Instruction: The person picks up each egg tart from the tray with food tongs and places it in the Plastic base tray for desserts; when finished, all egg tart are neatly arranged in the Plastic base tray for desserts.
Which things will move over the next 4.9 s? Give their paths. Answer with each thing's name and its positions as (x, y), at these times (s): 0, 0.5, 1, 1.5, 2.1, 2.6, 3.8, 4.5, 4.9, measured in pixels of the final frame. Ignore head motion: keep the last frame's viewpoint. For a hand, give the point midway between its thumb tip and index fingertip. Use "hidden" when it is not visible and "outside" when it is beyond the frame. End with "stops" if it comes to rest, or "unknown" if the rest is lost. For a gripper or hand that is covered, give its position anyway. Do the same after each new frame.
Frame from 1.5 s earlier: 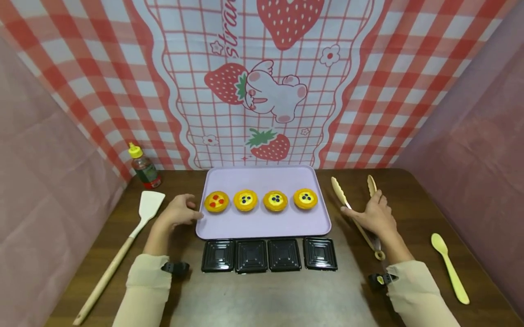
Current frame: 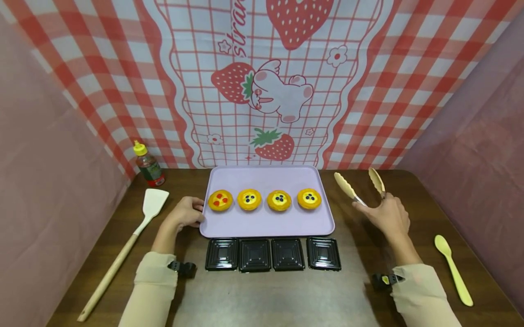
cream-tipped food tongs: (370, 200) (354, 201) (339, 207) (338, 208) (338, 208) (349, 216) (365, 260) stops
blueberry egg tart: (309, 198) (309, 198) (309, 198) (309, 198) (311, 197) (317, 204) (325, 246) stops
right hand: (367, 202) (347, 206) (334, 212) (333, 211) (335, 211) (348, 219) (362, 261) stops

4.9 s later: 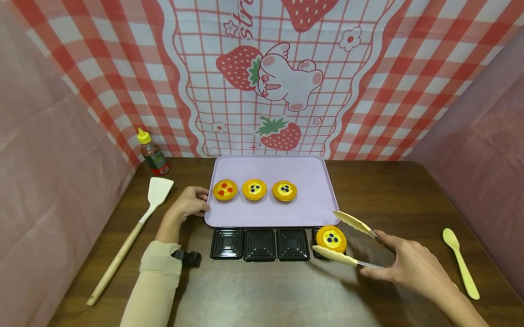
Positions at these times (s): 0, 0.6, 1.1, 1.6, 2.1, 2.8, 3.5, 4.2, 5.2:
cream-tipped food tongs: (370, 250) (367, 232) (333, 199) (319, 194) (315, 196) (315, 196) (322, 194) (338, 214) (338, 243)
blueberry egg tart: (285, 191) (285, 191) (285, 191) (285, 191) (285, 191) (284, 190) (289, 184) (299, 202) (296, 235)
right hand: (367, 252) (363, 231) (330, 201) (315, 194) (311, 197) (310, 198) (317, 195) (335, 214) (331, 245)

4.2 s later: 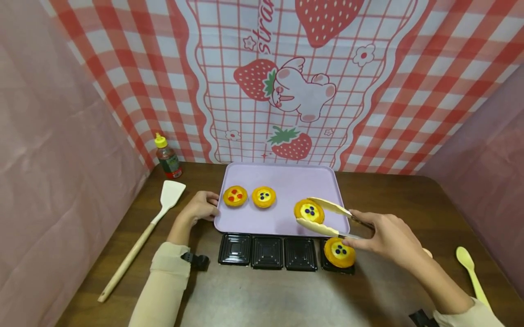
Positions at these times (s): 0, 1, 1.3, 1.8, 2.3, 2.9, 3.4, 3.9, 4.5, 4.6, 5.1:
cream-tipped food tongs: (348, 225) (347, 255) (341, 256) (340, 257) (339, 252) (337, 237) (311, 202) (292, 200) stops
blueberry egg tart: (309, 212) (305, 245) (302, 249) stops
right hand: (345, 225) (340, 256) (336, 259) (336, 259) (337, 253) (335, 238) (307, 204) (290, 201) stops

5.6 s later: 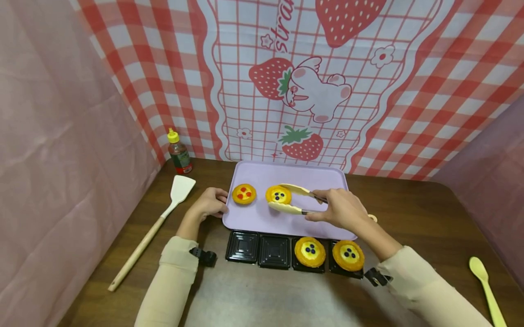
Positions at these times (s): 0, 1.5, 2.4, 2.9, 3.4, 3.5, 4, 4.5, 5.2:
cream-tipped food tongs: (311, 203) (316, 248) (312, 250) (312, 243) (322, 219) (320, 213) (292, 188) (272, 189) (267, 196)
blueberry egg tart: (278, 196) (277, 244) (275, 248) stops
right hand: (307, 206) (312, 249) (309, 252) (310, 244) (316, 221) (315, 214) (289, 195) (270, 192) (265, 199)

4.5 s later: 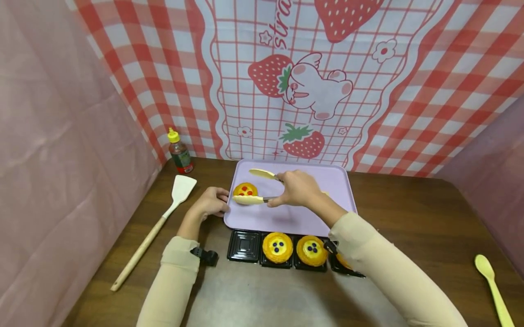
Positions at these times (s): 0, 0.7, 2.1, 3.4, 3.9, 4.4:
cream-tipped food tongs: (273, 188) (268, 195) (280, 203) (273, 239) (273, 241) (293, 224)
egg tart with red fruit: (245, 193) (245, 193) (249, 201) (243, 240) stops
right hand: (271, 191) (266, 198) (277, 208) (271, 241) (270, 242) (290, 226)

